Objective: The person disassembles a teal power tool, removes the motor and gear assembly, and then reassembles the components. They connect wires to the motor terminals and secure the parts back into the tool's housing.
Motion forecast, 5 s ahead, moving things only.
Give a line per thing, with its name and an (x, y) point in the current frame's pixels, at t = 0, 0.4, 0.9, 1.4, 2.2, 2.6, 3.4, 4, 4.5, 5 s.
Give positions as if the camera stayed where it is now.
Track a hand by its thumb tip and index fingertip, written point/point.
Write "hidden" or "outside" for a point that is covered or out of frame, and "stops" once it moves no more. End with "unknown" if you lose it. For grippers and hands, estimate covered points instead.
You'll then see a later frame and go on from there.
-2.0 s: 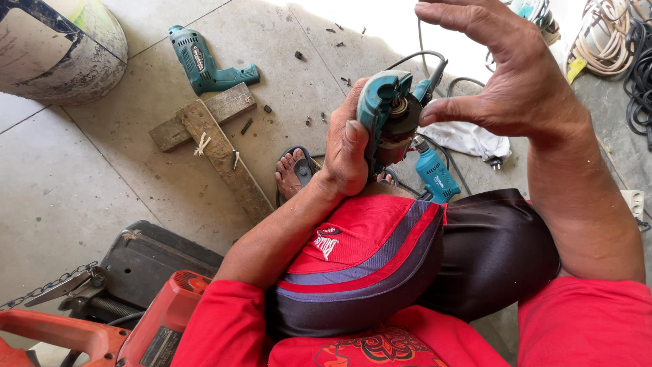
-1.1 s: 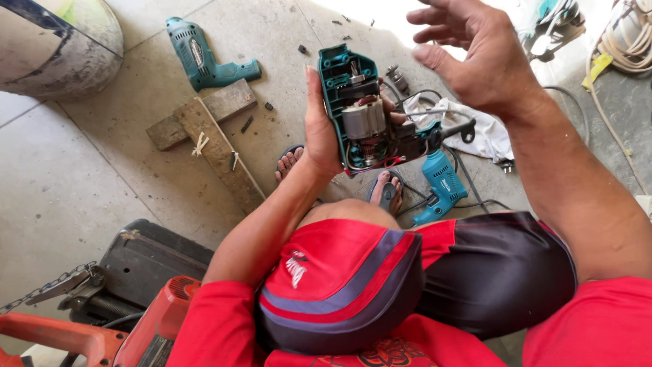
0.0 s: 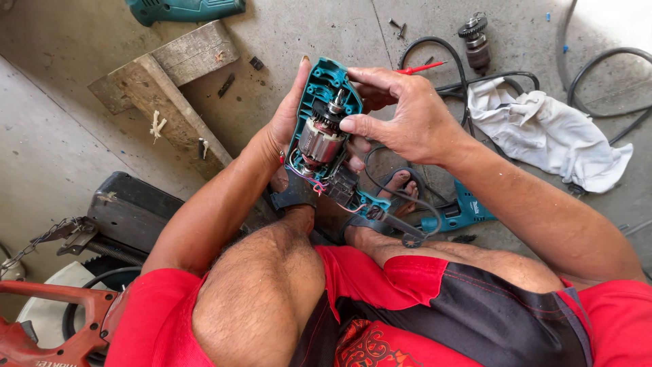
open teal drill housing with motor: (320, 143) (324, 165) (309, 162) (311, 167) (318, 180) (315, 181) (312, 186) (311, 188) stops
left hand: (304, 66)/(387, 103) (346, 105)/(349, 136) (309, 165)/(316, 169) (300, 172)/(335, 176) (312, 184)/(342, 188) (307, 186)/(339, 186) (308, 190)/(338, 190) (305, 190)/(326, 195) (306, 192)/(335, 194) (314, 194)/(337, 193)
right hand: (345, 131)/(343, 79) (326, 136)/(346, 125) (337, 150)/(336, 124) (336, 159)/(331, 106) (322, 158)/(335, 115) (348, 183)/(320, 122) (327, 178)/(326, 115) (339, 186)/(324, 119) (340, 188)/(322, 120) (344, 200)/(315, 160)

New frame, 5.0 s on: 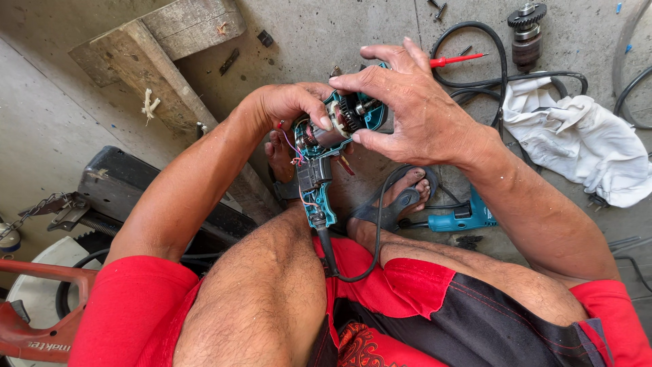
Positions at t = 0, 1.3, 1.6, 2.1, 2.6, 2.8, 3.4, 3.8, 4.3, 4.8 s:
open teal drill housing with motor: (327, 129) (342, 127) (343, 125) (339, 129) (341, 128) (340, 130) (341, 131) (340, 129) (338, 127) (332, 125)
left hand: (327, 132)/(350, 135) (356, 118)/(359, 130) (357, 119)/(355, 126) (353, 121)/(353, 130) (355, 123)/(349, 133) (355, 126)/(348, 135) (354, 128)/(351, 137) (349, 122)/(344, 130) (345, 119)/(334, 129) (327, 118)/(336, 122)
right hand: (360, 144)/(336, 93) (374, 136)/(354, 108) (373, 126)/(359, 100) (359, 120)/(353, 83) (369, 121)/(360, 64) (366, 98)/(368, 54) (370, 93)/(372, 57) (363, 120)/(358, 70) (364, 118)/(359, 68) (373, 109)/(362, 64)

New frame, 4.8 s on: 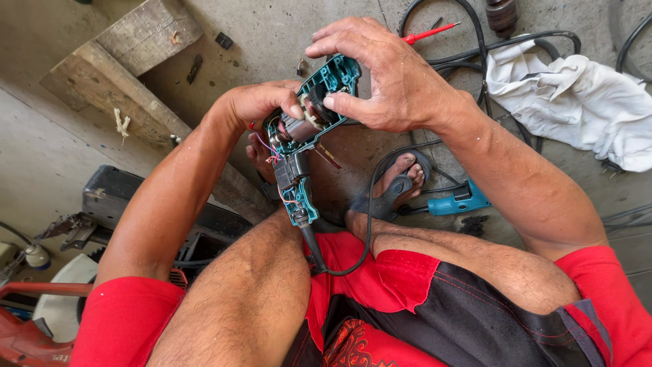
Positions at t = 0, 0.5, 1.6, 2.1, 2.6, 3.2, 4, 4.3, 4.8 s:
open teal drill housing with motor: (301, 125) (294, 112) (292, 104) (291, 102) (285, 104) (281, 119) (257, 115) (254, 111) (253, 107)
left hand: (299, 117)/(312, 119) (288, 107)/(321, 119) (286, 103)/(317, 118) (285, 103)/(317, 112) (274, 109)/(314, 120) (264, 136)/(304, 115) (255, 131)/(298, 107) (251, 125)/(299, 102) (247, 119)/(297, 98)
right hand: (332, 106)/(311, 62) (337, 102)/(295, 49) (317, 63)/(282, 20) (314, 69)/(277, 25) (295, 72)/(274, 28) (265, 87)/(251, 43) (268, 109)/(216, 11) (259, 101)/(215, 4) (256, 90)/outside

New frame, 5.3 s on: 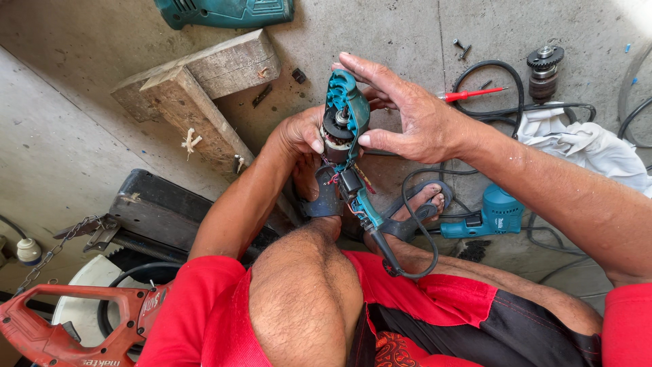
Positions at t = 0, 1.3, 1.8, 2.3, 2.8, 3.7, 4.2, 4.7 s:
open teal drill housing with motor: (339, 146) (342, 145) (342, 143) (341, 142) (341, 142) (362, 153) (355, 102) (377, 66)
left hand: (320, 154)/(361, 132) (323, 150)/(363, 125) (323, 149)/(362, 128) (322, 148)/(357, 133) (321, 149)/(359, 133) (356, 164)/(366, 151) (366, 113)/(363, 104) (388, 90)/(351, 64)
right hand: (361, 147)/(347, 66) (345, 139)/(336, 56) (347, 134)/(334, 57) (355, 129)/(333, 58) (365, 128)/(332, 58) (392, 152)/(379, 76) (552, 136)/(591, 86) (482, 156)/(493, 131)

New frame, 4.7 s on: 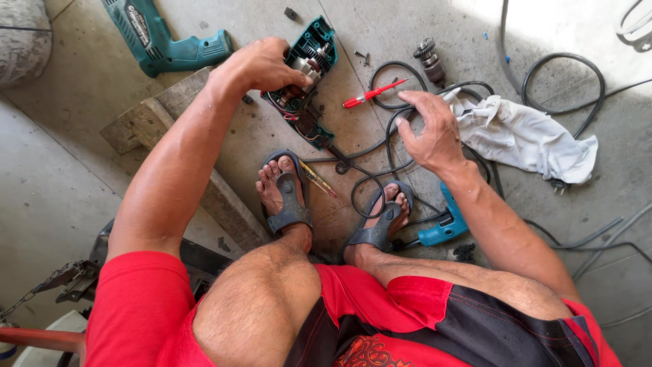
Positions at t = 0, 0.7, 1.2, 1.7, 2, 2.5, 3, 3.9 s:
metal drill chuck with gear: (430, 63) (430, 63) (430, 63) (430, 63) (433, 59) (370, 27) (349, 37) (349, 36)
left hand: (313, 88)/(283, 78) (308, 226)/(298, 212) (291, 232)/(294, 208) (282, 210)/(282, 193) (283, 171)/(272, 148) (318, 100)/(284, 64) (314, 106)/(301, 56) (314, 104)/(300, 57)
right hand: (403, 125)/(400, 101) (422, 82)/(413, 29) unknown

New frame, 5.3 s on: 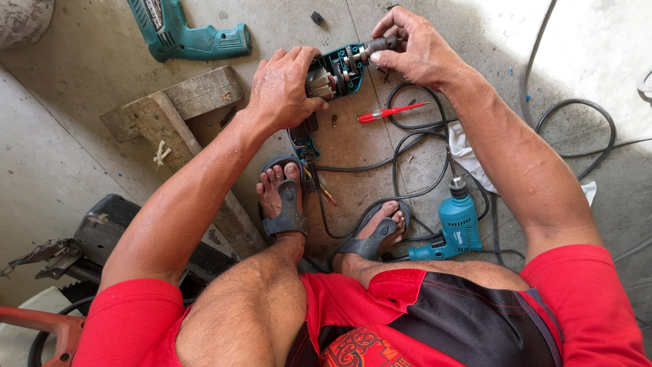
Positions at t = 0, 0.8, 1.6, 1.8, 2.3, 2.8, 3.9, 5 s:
right hand: (375, 63)/(377, 45) (371, 59)/(372, 44) (369, 53)/(375, 39) (368, 57)/(377, 50) (369, 48)/(375, 51) (369, 42)/(375, 48) (368, 54)/(375, 50) (413, 42)/(422, 29)

